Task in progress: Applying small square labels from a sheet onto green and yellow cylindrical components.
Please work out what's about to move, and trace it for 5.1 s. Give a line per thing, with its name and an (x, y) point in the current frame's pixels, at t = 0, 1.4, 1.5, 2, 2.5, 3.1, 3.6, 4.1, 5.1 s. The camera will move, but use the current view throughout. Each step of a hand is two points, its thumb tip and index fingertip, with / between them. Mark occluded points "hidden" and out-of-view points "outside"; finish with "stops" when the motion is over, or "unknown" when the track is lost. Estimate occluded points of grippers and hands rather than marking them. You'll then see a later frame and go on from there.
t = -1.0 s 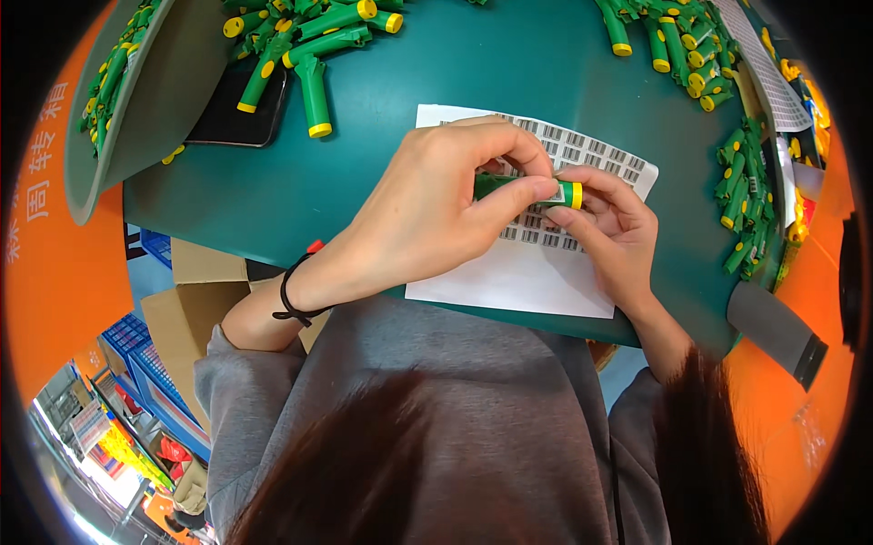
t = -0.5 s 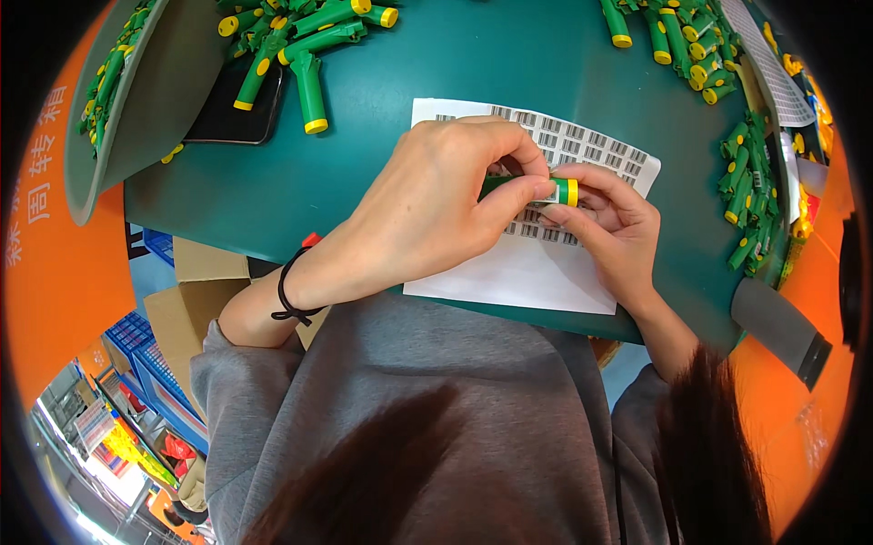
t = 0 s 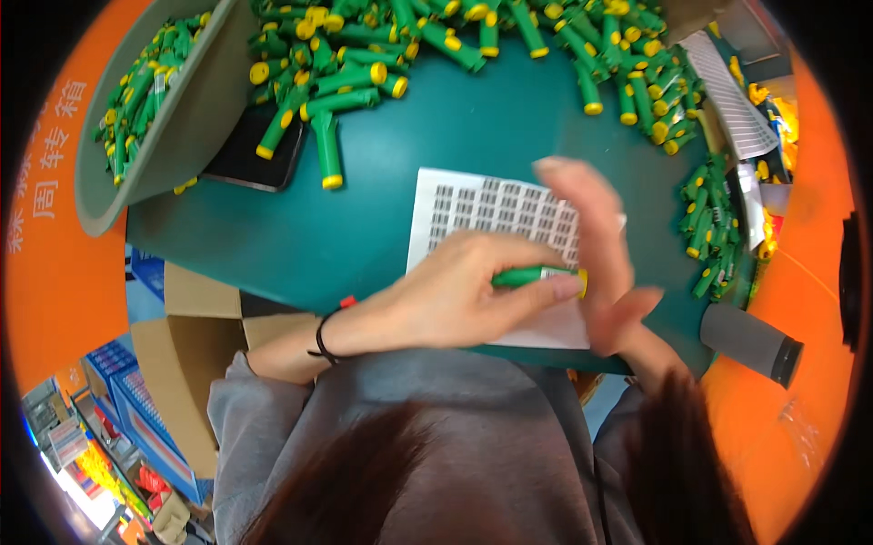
green and yellow cylindrical component: (588, 87) (509, 239) (512, 239) (507, 245) (514, 249) hidden hidden hidden hidden
green and yellow cylindrical component: (611, 44) (611, 44) (611, 44) (611, 44) (611, 44) (617, 85) (544, 251) (552, 240) (549, 253)
small square barcode label: hidden (496, 185) (521, 219) (532, 245) hidden hidden hidden hidden hidden
small square barcode label: hidden hidden hidden hidden hidden (514, 187) (512, 186) (523, 199) (544, 248)
left hand: (560, 285)/(561, 273) (486, 193)/(484, 183) (503, 217)/(499, 208) (516, 246)/(509, 236) (527, 255)/(520, 248) (156, 37)/(152, 22) (499, 196)/(502, 186) (509, 203)/(509, 194) (525, 244)/(522, 232)
right hand: (627, 323)/(535, 203) (535, 266)/(541, 227) (536, 263)/(541, 223) (532, 269)/(537, 227) (540, 272)/(544, 232) (606, 82)/(627, 84) (552, 268)/(555, 234) (552, 258)/(550, 225) (542, 270)/(544, 225)

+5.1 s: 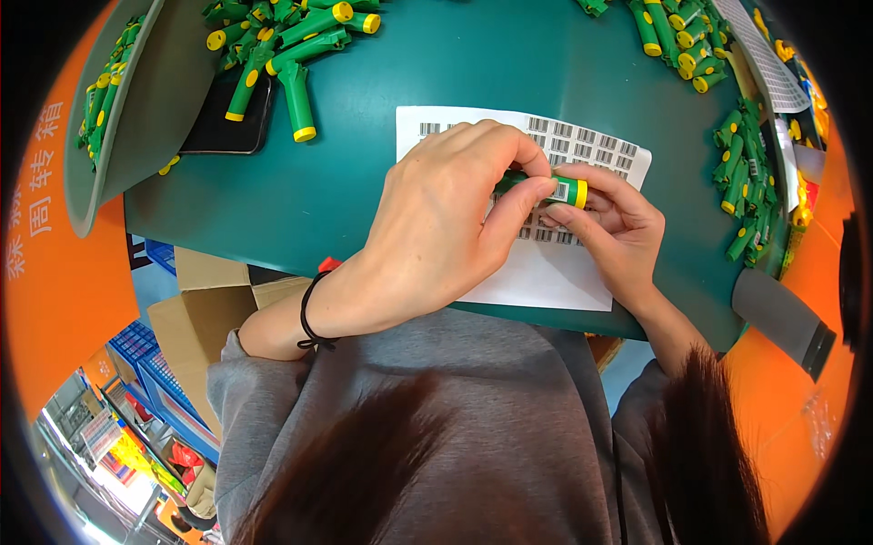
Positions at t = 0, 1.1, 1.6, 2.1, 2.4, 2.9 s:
green and yellow cylindrical component: (591, 4) outside (589, 194) (557, 195) stops
small square barcode label: (539, 125) (539, 125) (537, 122) (582, 191) (583, 199) (580, 201)
left hand: (530, 185)/(525, 170) (341, 41)/(335, 9) (523, 136)/(526, 118) (556, 184)/(554, 172) (563, 198)/(561, 187) (563, 201)/(561, 191)
right hand: (555, 215)/(555, 162) (586, 14)/outside (582, 209)/(578, 173) (561, 218)/(573, 168) (558, 223)/(573, 175) (559, 221)/(568, 175)

